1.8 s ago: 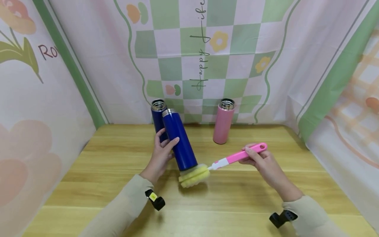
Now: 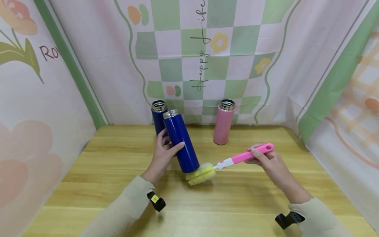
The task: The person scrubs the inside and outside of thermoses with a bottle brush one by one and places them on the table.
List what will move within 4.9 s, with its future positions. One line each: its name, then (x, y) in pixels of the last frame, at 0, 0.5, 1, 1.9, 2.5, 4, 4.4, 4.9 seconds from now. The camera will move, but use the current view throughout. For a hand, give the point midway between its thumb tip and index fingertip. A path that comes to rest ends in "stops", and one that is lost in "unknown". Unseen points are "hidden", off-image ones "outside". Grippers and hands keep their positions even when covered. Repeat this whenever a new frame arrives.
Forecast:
blue thermos: (181, 142) (183, 137) (189, 130) (191, 125) stops
pink-handled bottle brush with yellow sponge: (230, 162) (238, 161) (242, 160) (246, 160) (247, 159) (255, 160) (265, 157) (277, 156)
left hand: (183, 135) (190, 134) (197, 129) (198, 122) (199, 122) (222, 127) (227, 123) (230, 120)
right hand: (257, 151) (265, 151) (270, 151) (274, 151) (275, 150) (283, 150) (293, 149) (306, 148)

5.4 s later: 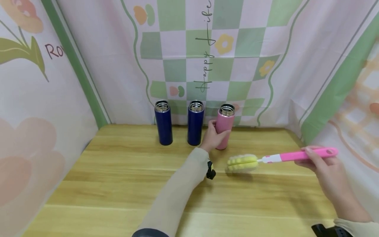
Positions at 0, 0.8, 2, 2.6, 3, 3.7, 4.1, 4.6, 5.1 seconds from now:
pink thermos: (224, 127) (218, 138) (186, 147) (187, 152) (188, 153) (190, 154) (192, 153) (200, 155) (200, 158)
pink-handled bottle brush with yellow sponge: (281, 158) (284, 153) (275, 142) (263, 146) (261, 145) (246, 146) (239, 145) (227, 150) (226, 151)
left hand: (232, 125) (225, 135) (195, 148) (195, 153) (196, 155) (199, 156) (201, 155) (209, 156) (210, 160)
right hand: (311, 150) (316, 147) (317, 140) (302, 140) (297, 139) (280, 139) (271, 139) (251, 143) (249, 143)

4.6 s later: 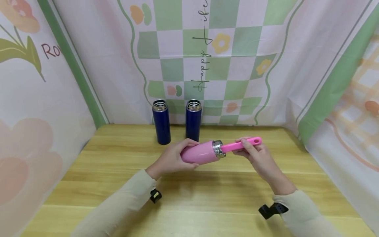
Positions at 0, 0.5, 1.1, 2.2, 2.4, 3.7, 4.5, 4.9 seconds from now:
pink thermos: (197, 154) (197, 157) (192, 154) (189, 156) (190, 157) (198, 157) (195, 154) (194, 154)
pink-handled bottle brush with yellow sponge: (224, 149) (223, 149) (231, 147) (249, 144) (249, 144) (228, 153) (230, 145) (237, 143)
left hand: (206, 155) (207, 159) (201, 156) (198, 158) (199, 158) (207, 159) (206, 156) (203, 156)
right hand: (247, 142) (246, 142) (266, 138) (284, 134) (284, 134) (256, 146) (260, 136) (269, 132)

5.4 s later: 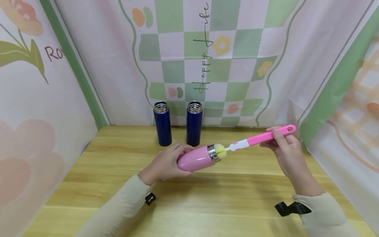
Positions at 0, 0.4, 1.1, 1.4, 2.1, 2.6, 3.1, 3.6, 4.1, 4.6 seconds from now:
pink thermos: (191, 161) (190, 161) (188, 161) (187, 161) (179, 157) (181, 158) (183, 159) stops
pink-handled bottle brush with yellow sponge: (245, 144) (248, 143) (251, 142) (252, 142) (259, 144) (257, 147) (254, 146) (253, 139) (255, 137) (256, 138)
left hand: (201, 161) (201, 162) (199, 162) (198, 161) (189, 159) (191, 160) (194, 161) stops
right hand: (277, 130) (280, 130) (282, 129) (284, 129) (291, 130) stops

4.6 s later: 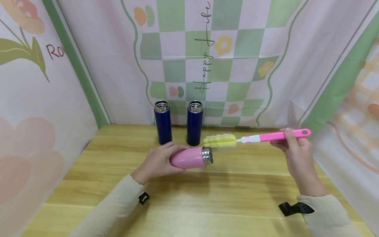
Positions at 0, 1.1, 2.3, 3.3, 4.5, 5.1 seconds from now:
pink thermos: (185, 159) (184, 153) (187, 155) (184, 152) (185, 146) (182, 146)
pink-handled bottle brush with yellow sponge: (256, 138) (259, 146) (257, 135) (258, 135) (244, 145) (242, 155)
left hand: (195, 160) (194, 154) (196, 157) (194, 146) (185, 134) (181, 133)
right hand: (289, 132) (290, 133) (292, 130) (293, 130) (278, 138) (273, 142)

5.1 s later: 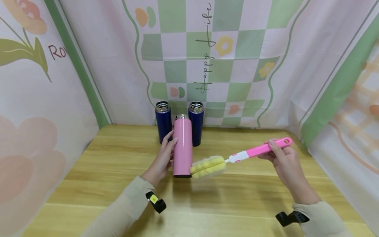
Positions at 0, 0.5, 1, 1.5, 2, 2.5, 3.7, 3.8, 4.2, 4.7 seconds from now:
pink thermos: (183, 147) (185, 151) (186, 154) (187, 153) (188, 149) (185, 146) (188, 149) stops
pink-handled bottle brush with yellow sponge: (242, 155) (245, 141) (251, 134) (254, 133) (250, 138) (247, 148) (250, 141) (251, 138) (253, 133) (252, 132)
left hand: (182, 133) (186, 138) (194, 143) (194, 143) (192, 140) (188, 137) (189, 137) (189, 137) (190, 138) (192, 140)
right hand: (274, 143) (278, 135) (286, 130) (290, 131) (285, 134) (282, 138) (284, 135) (286, 134) (288, 131) (287, 130)

